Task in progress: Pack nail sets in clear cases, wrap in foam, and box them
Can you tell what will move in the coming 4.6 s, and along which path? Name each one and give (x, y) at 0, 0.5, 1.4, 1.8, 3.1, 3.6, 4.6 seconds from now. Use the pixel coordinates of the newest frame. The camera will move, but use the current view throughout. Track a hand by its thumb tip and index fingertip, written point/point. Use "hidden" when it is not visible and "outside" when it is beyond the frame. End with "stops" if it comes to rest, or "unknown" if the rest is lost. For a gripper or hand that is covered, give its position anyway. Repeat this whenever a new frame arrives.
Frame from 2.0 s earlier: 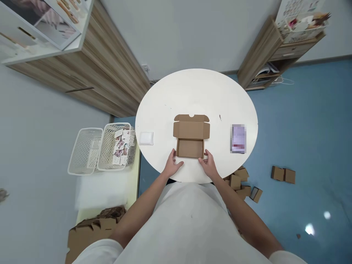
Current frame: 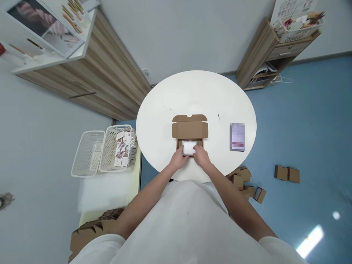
brown cardboard mailer box: (190, 136) (190, 136) (189, 147) (190, 151) (190, 150) (191, 148) (189, 154)
left hand: (188, 156)/(186, 147) (177, 144)/(175, 140) (162, 138)/(177, 137) (177, 149)/(179, 146) (177, 150)/(178, 147) (178, 149)/(177, 142) (178, 158)/(176, 150)
right hand: (196, 154)/(193, 150) (206, 140)/(208, 133) (215, 133)/(201, 137) (204, 151)/(201, 145) (204, 142)/(205, 151) (203, 141)/(204, 148) (203, 158)/(201, 148)

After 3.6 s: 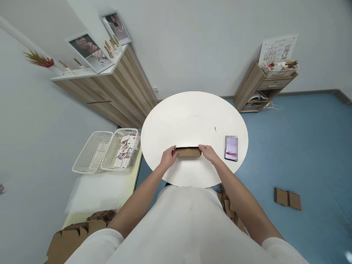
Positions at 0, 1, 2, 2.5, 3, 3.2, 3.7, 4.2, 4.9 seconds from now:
brown cardboard mailer box: (188, 153) (187, 159) (183, 175) (233, 187) (261, 202) (259, 198) hidden hidden hidden
left hand: (177, 153)/(177, 146) (175, 161)/(175, 155) (176, 179)/(174, 167) (221, 190)/(219, 178) (249, 207)/(246, 197) (246, 202)/(238, 190) (190, 178)/(188, 173) (130, 193)/(133, 188) (114, 164)/(116, 161)
right hand: (199, 146)/(200, 153) (198, 163)/(198, 154) (191, 182)/(197, 173) (243, 194)/(249, 188) (271, 211)/(276, 212) (263, 204)/(271, 204) (209, 170)/(206, 166) (143, 184)/(144, 180) (120, 158)/(122, 155)

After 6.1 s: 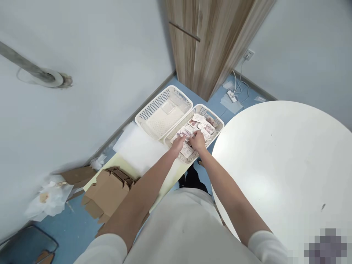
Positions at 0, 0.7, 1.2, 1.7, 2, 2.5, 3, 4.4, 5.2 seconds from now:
card of pink press-on nails: (186, 135) (185, 132) (201, 185) (248, 247) outside (298, 261) (278, 243) (224, 170) (225, 157)
left hand: (185, 134)/(187, 137) (184, 133)/(186, 134) (192, 185)/(194, 181) (239, 246)/(232, 238) (269, 263)/(263, 253) (289, 262)/(278, 243) (278, 240)/(270, 218) (214, 177)/(218, 171) (214, 168)/(217, 157)
right hand: (190, 137)/(193, 133) (188, 135)/(190, 136) (196, 194)/(196, 185) (244, 261)/(241, 243) outside/(275, 258) outside/(299, 263) (286, 249)/(281, 233) (219, 183)/(224, 173) (216, 171)/(223, 161)

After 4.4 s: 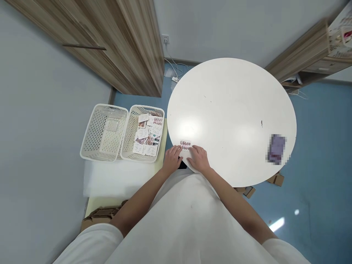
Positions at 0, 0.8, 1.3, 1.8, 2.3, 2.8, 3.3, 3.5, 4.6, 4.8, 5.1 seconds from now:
card of pink press-on nails: (185, 146) (180, 136) stops
clear hinged plastic case: (112, 125) (112, 125) (112, 125) (112, 125) (112, 125) (112, 125) (112, 125) (109, 127) (123, 190) (153, 200) (195, 196)
left hand: (182, 157)/(183, 150) (178, 150)/(177, 139) (183, 165)/(178, 154) (177, 184)/(173, 173) (155, 200)/(154, 187) (142, 178)/(141, 168) (98, 138)/(107, 138) (90, 132)/(105, 131) (111, 199)/(118, 187) (144, 211)/(145, 201) (187, 207)/(185, 194)
right hand: (188, 158)/(189, 148) (181, 151)/(182, 139) (196, 164)/(194, 152) (192, 183)/(184, 172) (174, 191)/(165, 182) (158, 167)/(151, 161) (115, 134)/(112, 131) (114, 132)/(112, 127) (132, 199)/(126, 190) (163, 207)/(158, 196) (203, 197)/(201, 180)

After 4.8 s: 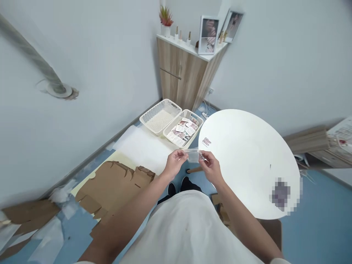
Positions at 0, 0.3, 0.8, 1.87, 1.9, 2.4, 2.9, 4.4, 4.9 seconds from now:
clear hinged plastic case: (193, 155) (219, 169) (255, 178) (273, 191) (272, 192) (273, 190) (268, 189) (238, 182) (240, 179)
left hand: (188, 155)/(185, 155) (215, 169)/(212, 166) (254, 175)/(247, 175) (278, 204)/(273, 183) (278, 204)/(273, 183) (277, 203)/(270, 181) (268, 195)/(261, 183) (236, 188)/(231, 181) (238, 188)/(236, 181)
right hand: (200, 160)/(199, 153) (228, 167)/(227, 160) (259, 196)/(265, 180) (272, 203)/(278, 194) (272, 203)/(278, 194) (277, 201)/(282, 192) (291, 188)/(278, 189) (241, 194)/(241, 187) (240, 191)/(242, 183)

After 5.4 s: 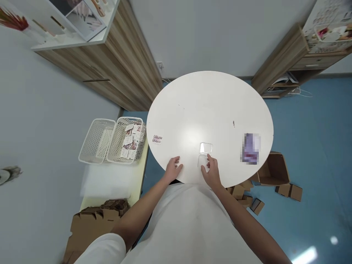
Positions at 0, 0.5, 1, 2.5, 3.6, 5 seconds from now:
card of pink press-on nails: (157, 139) (157, 139) (158, 140) (204, 161) (189, 176) (191, 186)
clear hinged plastic case: (205, 155) (201, 154) (201, 154) (205, 155) (190, 169) (192, 185)
left hand: (182, 165)/(180, 157) (157, 146)/(154, 134) (157, 144)/(156, 135) (199, 168)/(200, 154) (183, 172)/(184, 168) (186, 179)/(186, 175)
right hand: (203, 166)/(207, 154) (161, 148)/(164, 137) (163, 145)/(163, 135) (207, 170)/(208, 156) (200, 172)/(200, 168) (203, 190)/(204, 180)

